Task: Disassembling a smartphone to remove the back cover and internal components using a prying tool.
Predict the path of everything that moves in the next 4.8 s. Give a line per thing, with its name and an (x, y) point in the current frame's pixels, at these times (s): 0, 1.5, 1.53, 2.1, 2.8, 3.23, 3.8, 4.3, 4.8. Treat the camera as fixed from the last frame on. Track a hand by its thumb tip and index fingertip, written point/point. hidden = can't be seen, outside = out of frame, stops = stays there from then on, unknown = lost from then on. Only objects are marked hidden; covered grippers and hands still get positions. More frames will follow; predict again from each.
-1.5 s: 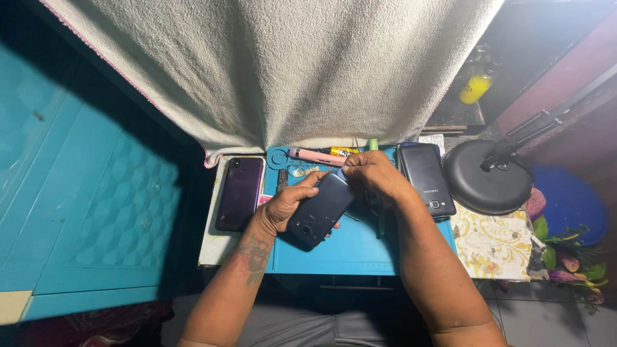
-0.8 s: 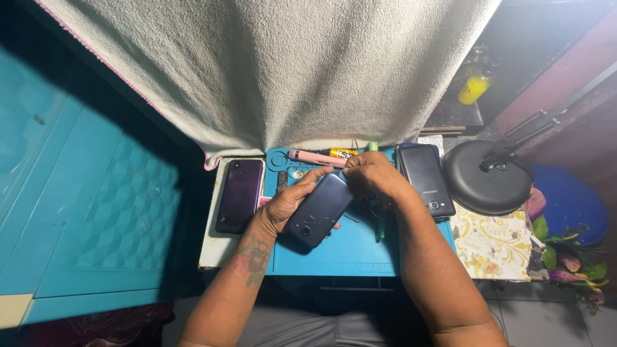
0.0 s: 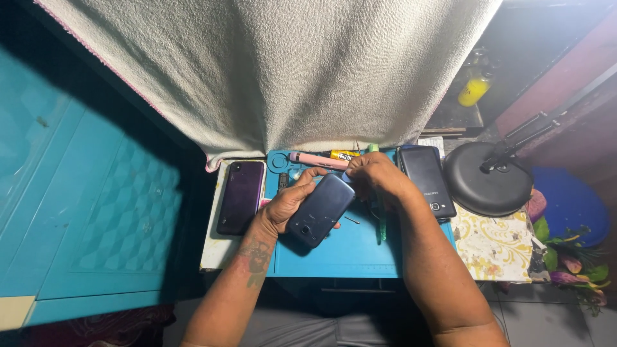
blue phone back cover: (321, 210) (321, 198) (322, 198) (322, 195) (321, 198) stops
smartphone body with battery: (319, 212) (320, 200) (321, 200) (320, 198) (319, 201) stops
small blue prying pick: (346, 177) (341, 167) (342, 166) (346, 160) (346, 165) (346, 166) (347, 170) (345, 165) (345, 162)
left hand: (317, 187)/(328, 174) (319, 179)/(331, 158) (319, 180)/(331, 157) (318, 183)/(334, 178) (313, 177)/(339, 189) (316, 179)/(340, 187) (319, 188)/(341, 185) stops
right hand: (348, 174)/(357, 184) (344, 165)/(349, 174) (345, 165)/(350, 173) (347, 158)/(351, 166) (346, 164)/(352, 172) (346, 165)/(352, 173) (344, 175)/(352, 181) (343, 170)/(344, 173) (342, 166)/(342, 169)

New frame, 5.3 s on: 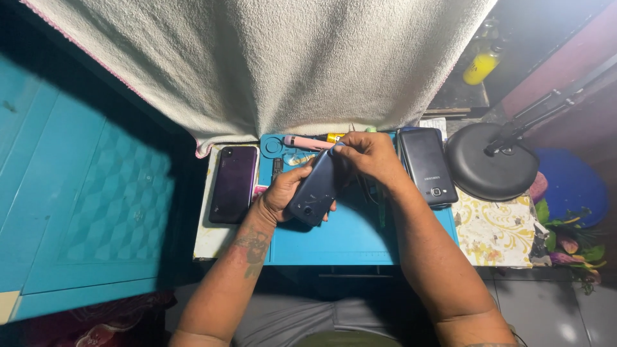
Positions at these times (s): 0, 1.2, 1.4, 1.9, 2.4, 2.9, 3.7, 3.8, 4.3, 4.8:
blue phone back cover: (317, 188) (317, 192) (318, 194) (316, 194) (313, 189) (313, 184) (311, 179) (311, 179) (327, 152) (327, 149)
smartphone body with battery: (315, 191) (324, 194) (326, 195) (321, 196) (320, 191) (322, 186) (312, 180) (311, 180) (303, 196) (308, 194)
small blue prying pick: (339, 145) (341, 156) (342, 158) (343, 158) (342, 157) (343, 155) hidden hidden hidden hidden
left hand: (313, 171)/(333, 163) (312, 177)/(339, 161) (311, 177)/(339, 160) (312, 175)/(339, 161) (308, 174)/(334, 159) (305, 168)/(334, 177) (309, 164)/(325, 176) (308, 164)/(325, 172) (300, 154)/(322, 163) (302, 159)/(325, 164)
right hand: (337, 148)/(338, 151) (342, 154)/(350, 162) (340, 155)/(351, 165) (340, 156)/(355, 164) (340, 153)/(351, 164) (343, 152)/(354, 162) (338, 156)/(347, 164) (337, 155)/(348, 164) (358, 132)/(363, 144) (360, 129)/(364, 143)

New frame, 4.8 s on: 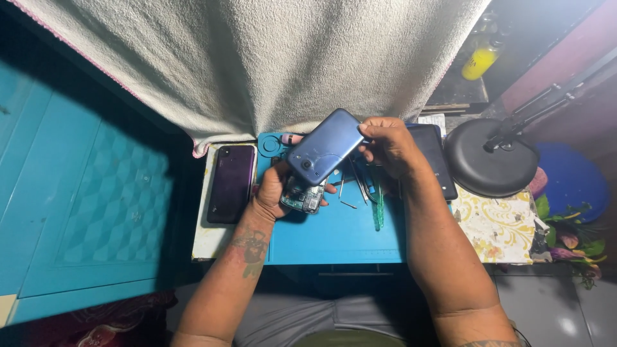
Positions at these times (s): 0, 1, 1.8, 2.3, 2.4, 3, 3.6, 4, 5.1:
blue phone back cover: (326, 147) (338, 127) (331, 136) (328, 136) (327, 131) (291, 149) (290, 145) (293, 142) (296, 142)
smartphone body with battery: (305, 193) (325, 196) (336, 198) (343, 198) (323, 201) stops
small blue prying pick: hidden hidden hidden hidden hidden (308, 165) (304, 171) (307, 166) (346, 135)
left hand: (300, 157)/(324, 162) (314, 179)/(315, 154) (319, 182)/(308, 185) (315, 180)/(302, 186) (301, 176)/(298, 177) (266, 132)/(280, 126) (276, 136)/(292, 128) (286, 148)/(275, 130) (292, 142)/(285, 151)
right hand: (359, 126)/(363, 139) (377, 115)/(376, 127) (366, 122)/(366, 134) (363, 122)/(364, 135) (364, 121)/(364, 133) (308, 171)/(306, 161) (309, 175)/(302, 169) (314, 166)/(307, 162) (348, 138)/(344, 132)

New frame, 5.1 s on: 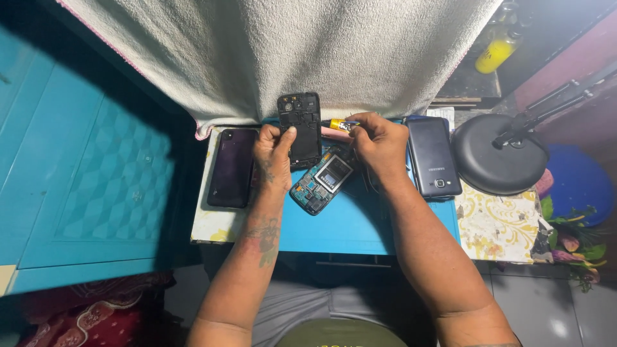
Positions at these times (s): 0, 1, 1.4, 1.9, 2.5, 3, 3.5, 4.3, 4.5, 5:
blue phone back cover: (300, 129) (303, 136) (300, 136) (295, 134) (292, 128) (307, 138) (325, 142) (324, 139) (306, 125) (306, 133)
left hand: (296, 128)/(289, 138) (289, 127)/(288, 142) (286, 128)/(287, 140) (287, 130)/(281, 115) (278, 128)/(272, 131) (294, 132)/(288, 139) (311, 135)/(310, 145) (304, 128)/(308, 135) (288, 127)/(290, 129) (282, 123)/(290, 117)
right hand: (353, 128)/(350, 121) (351, 125)/(349, 123) (351, 128)/(351, 125) (351, 128)/(349, 127) (357, 133)/(347, 128) (331, 137)/(342, 99) (341, 135)/(345, 93) (336, 134)/(343, 96) (319, 154)/(326, 111) (343, 145)/(328, 127)

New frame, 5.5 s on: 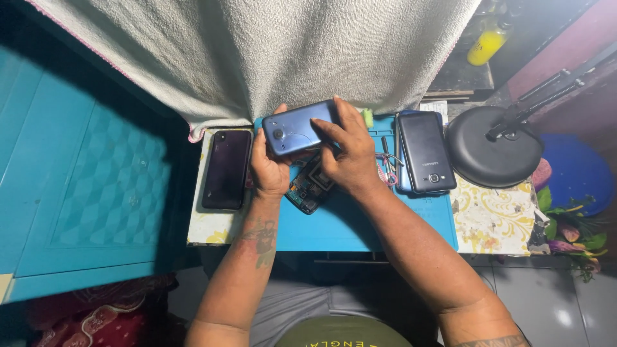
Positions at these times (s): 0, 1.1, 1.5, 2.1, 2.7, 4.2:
blue phone back cover: (301, 127) (314, 113) (329, 97) (354, 87) (347, 88) (307, 121)
left hand: (260, 126)/(280, 106) (283, 133)/(290, 120) (282, 131)/(285, 117) (288, 133)/(290, 122) (293, 136)/(297, 125) (292, 136)/(295, 141)
right hand: (329, 140)/(314, 122) (344, 119)/(341, 109) (352, 111)/(351, 102) (370, 105)/(368, 96) (361, 110)/(361, 102) (333, 135)/(324, 117)

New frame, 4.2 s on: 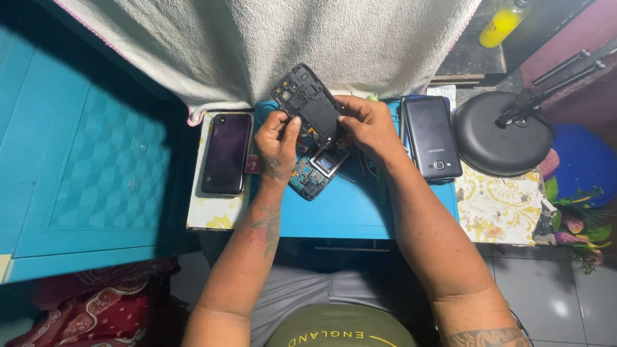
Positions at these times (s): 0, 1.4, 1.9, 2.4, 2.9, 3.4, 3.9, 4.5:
blue phone back cover: (308, 104) (300, 108) (301, 106) (305, 105) (301, 111) (300, 122) (300, 126) (306, 117)
left hand: (294, 120)/(296, 125) (299, 127)/(269, 98) (297, 128)/(266, 92) (301, 125)/(288, 105) (307, 123)/(301, 108) (291, 118)/(297, 122) (290, 122)/(293, 124) (283, 111)/(288, 104)
right hand: (336, 119)/(327, 100) (323, 127)/(325, 122) (325, 127)/(325, 114) (326, 119)/(328, 96) (327, 117)/(324, 109) (328, 114)/(324, 106) (330, 116)/(321, 108) (344, 105)/(346, 88)

